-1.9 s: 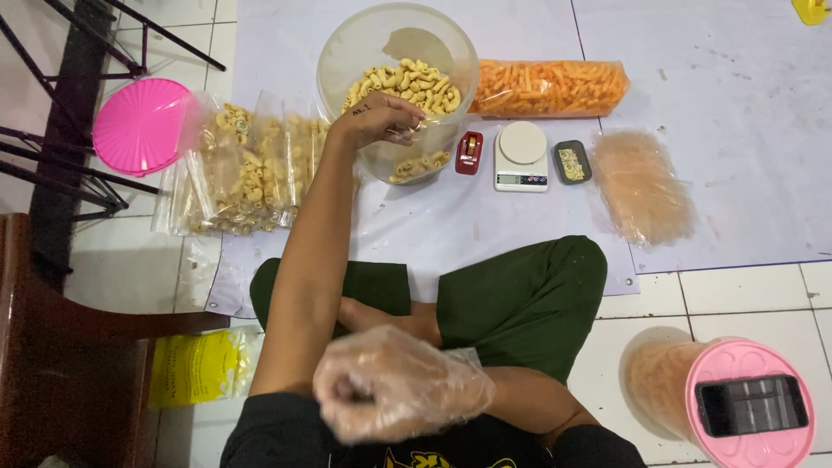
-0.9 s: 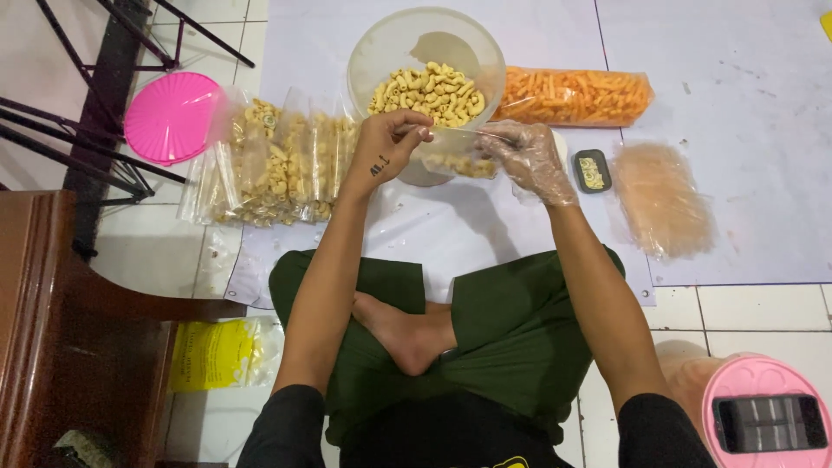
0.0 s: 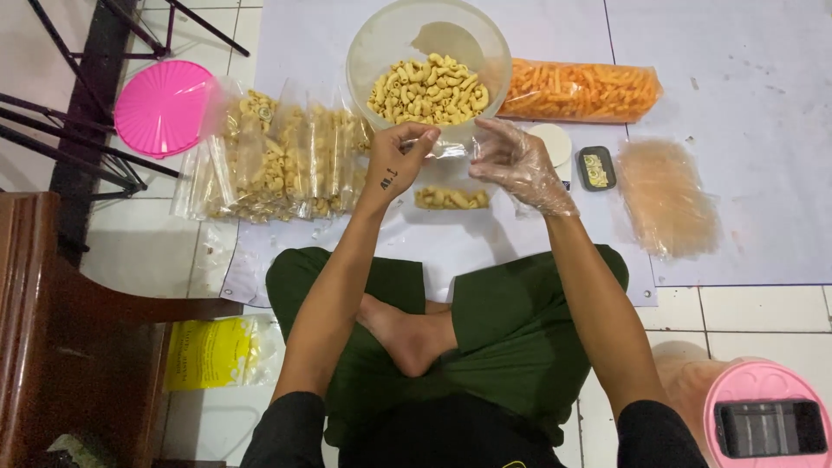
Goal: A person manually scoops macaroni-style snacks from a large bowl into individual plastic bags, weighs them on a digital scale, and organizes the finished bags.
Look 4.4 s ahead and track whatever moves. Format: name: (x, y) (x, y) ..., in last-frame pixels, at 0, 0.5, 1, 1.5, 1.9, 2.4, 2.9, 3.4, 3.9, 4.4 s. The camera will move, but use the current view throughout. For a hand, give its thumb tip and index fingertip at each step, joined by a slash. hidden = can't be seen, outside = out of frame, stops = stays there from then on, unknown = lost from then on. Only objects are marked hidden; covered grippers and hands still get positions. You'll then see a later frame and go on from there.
small clear bag of macaroni snacks: (452, 178) (468, 177) (462, 167) (463, 170) (449, 184) (460, 187) (458, 182) (467, 190) (456, 194) (458, 192)
left hand: (432, 134)/(438, 130) (420, 147)/(441, 144) (432, 151)/(438, 127) (428, 151)/(436, 136) (433, 159)/(442, 150) (425, 166)/(438, 162) (421, 171)/(436, 156) (436, 171)/(443, 158) (436, 170)/(439, 156) (429, 164)/(443, 154)
right hand: (469, 176)/(477, 122) (500, 147)/(493, 141) (484, 148)/(495, 122) (491, 145)/(491, 133) (478, 174)/(477, 161) (495, 166)/(486, 157) (489, 167)/(488, 139) (482, 171)/(484, 152) (483, 181)/(481, 140) (492, 164)/(485, 150)

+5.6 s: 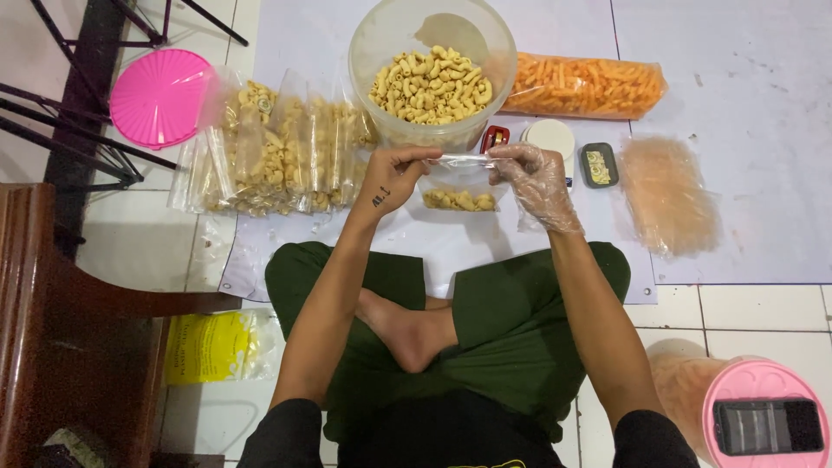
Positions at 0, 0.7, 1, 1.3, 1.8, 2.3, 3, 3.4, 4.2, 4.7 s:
left hand: (423, 160)/(439, 151) (430, 156)/(438, 151) (421, 157)/(438, 152) (431, 161)/(435, 144) (422, 160)/(437, 155) (430, 161)/(436, 151) (427, 163)/(438, 153) (426, 160)/(432, 150) (434, 170)/(440, 151) (449, 183)/(455, 180)
right hand: (497, 162)/(494, 152) (494, 162)/(494, 153) (499, 165)/(497, 159) (488, 167)/(495, 147) (503, 162)/(500, 156) (495, 162)/(497, 151) (492, 168)/(499, 150) (494, 161)/(496, 152) (487, 175)/(492, 163) (469, 187)/(476, 157)

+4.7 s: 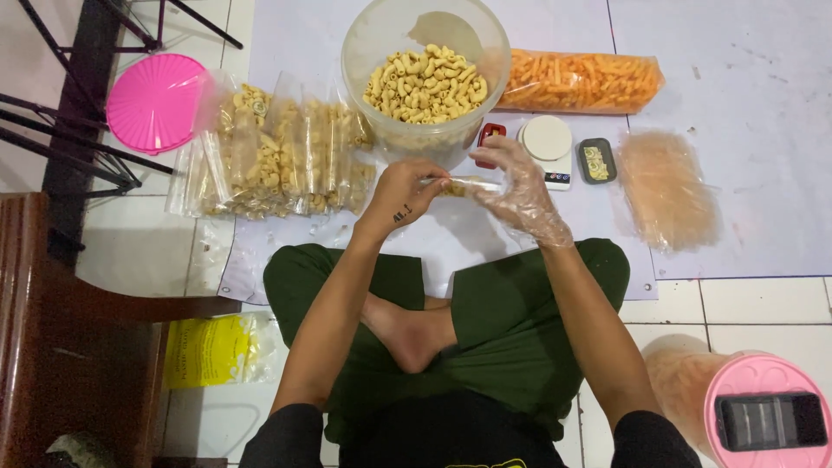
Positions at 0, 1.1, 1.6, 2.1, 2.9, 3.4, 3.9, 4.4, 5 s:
small clear bag of macaroni snacks: (468, 187) (510, 174) (508, 169) (504, 170) (499, 181) (496, 191) (493, 193) (489, 190) (488, 198)
left hand: (445, 182)/(451, 179) (469, 176)/(448, 164) (488, 177)/(477, 167) (482, 170)/(461, 171) (478, 174)/(476, 164) (465, 179)/(467, 190) (472, 186)/(470, 182) (468, 195)/(466, 186) (462, 194)/(466, 188)
right hand: (465, 186)/(472, 155) (530, 166)/(528, 167) (527, 160)/(523, 162) (527, 162)/(520, 161) (520, 173)/(514, 173) (518, 186)/(512, 181) (515, 186)/(507, 183) (511, 186)/(504, 180) (508, 189)/(503, 189)

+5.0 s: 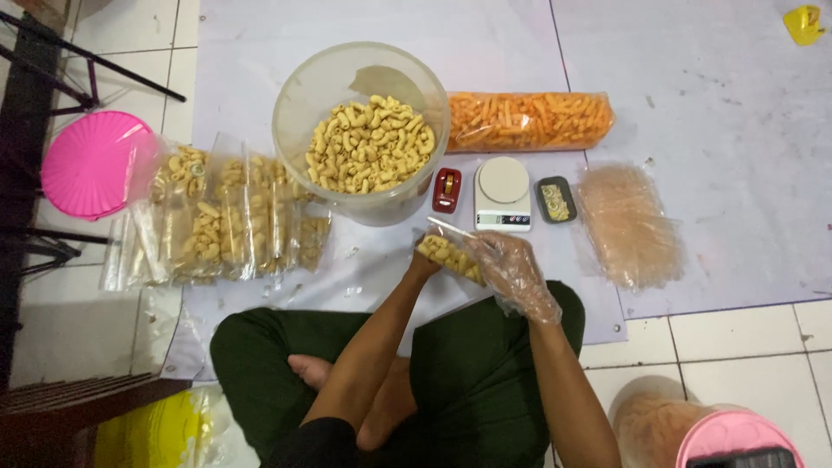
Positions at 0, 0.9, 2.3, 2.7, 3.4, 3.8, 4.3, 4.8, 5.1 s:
small clear bag of macaroni snacks: (452, 251) (403, 289) (418, 286) (417, 288) (418, 289) (417, 295) (433, 288) (444, 201) (440, 212)
left hand: (435, 227)/(440, 219) (392, 269)/(383, 235) (396, 272)/(393, 251) (399, 276)/(389, 261) (396, 271)/(381, 263) (399, 269)/(398, 272) (421, 274)/(422, 273) (426, 205)/(427, 192) (423, 211)/(421, 202)
right hand: (472, 242)/(467, 240) (416, 273)/(418, 280) (424, 267)/(415, 261) (422, 269)/(411, 263) (419, 276)/(408, 269) (421, 276)/(410, 271) (434, 287)/(430, 273) (632, 128)/(635, 120) (644, 114)/(663, 94)

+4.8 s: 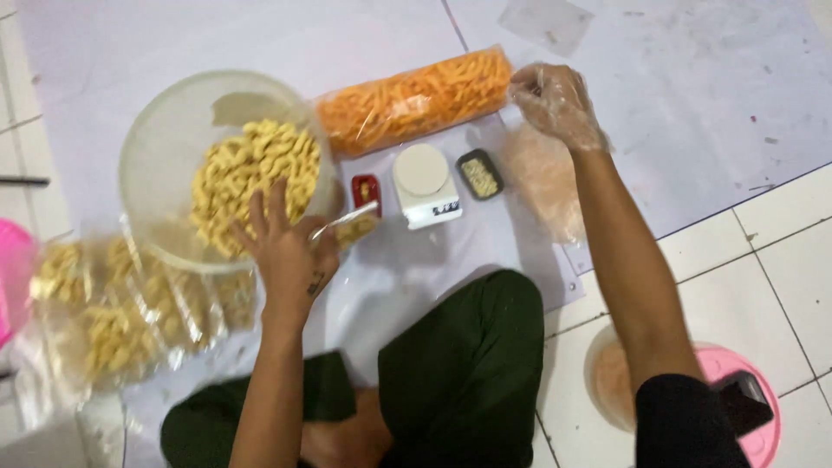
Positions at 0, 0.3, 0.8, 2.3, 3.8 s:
small clear bag of macaroni snacks: (348, 226) (352, 237) (344, 268) (331, 375) hidden
left hand: (331, 237)/(328, 223) (333, 242)/(328, 232) (329, 290)/(291, 243) (314, 364)/(316, 361) (363, 334)/(356, 310)
right hand: (516, 94)/(518, 84) (540, 63)/(551, 38) (561, 62)/(564, 66) (332, 373)/(335, 360) (364, 330)/(334, 240)

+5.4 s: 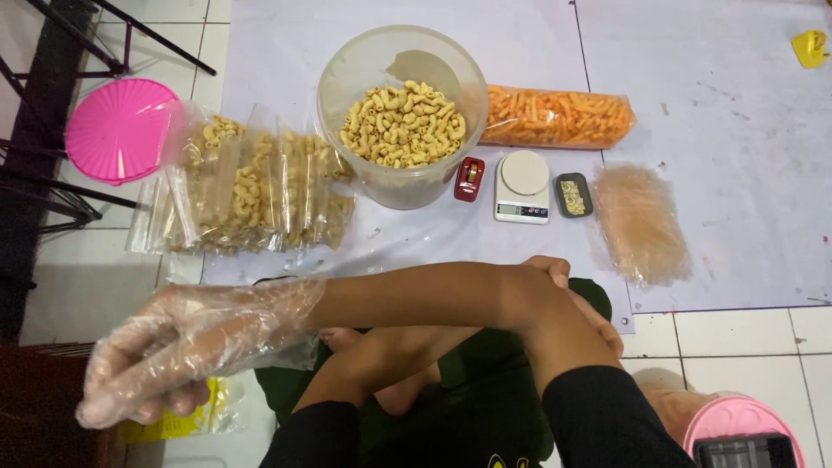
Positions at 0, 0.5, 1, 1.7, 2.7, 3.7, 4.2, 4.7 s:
empty clear plastic bag: hidden hidden hidden (616, 216) (488, 257) (434, 221) (404, 228) (411, 228)
left hand: (557, 286)/(571, 310) (511, 269)/(523, 276) (444, 263)/(458, 241) (439, 260)/(442, 257) (441, 237)/(454, 198) (397, 227)/(409, 230) (403, 229)/(416, 230) (425, 246)/(429, 226)
right hand: (105, 406)/(120, 420) (205, 339)/(141, 337) (556, 139)/(559, 135) (601, 225)/(610, 223) (510, 215)/(514, 228) (498, 215)/(501, 226) (480, 213)/(504, 185) (419, 244)/(427, 233)

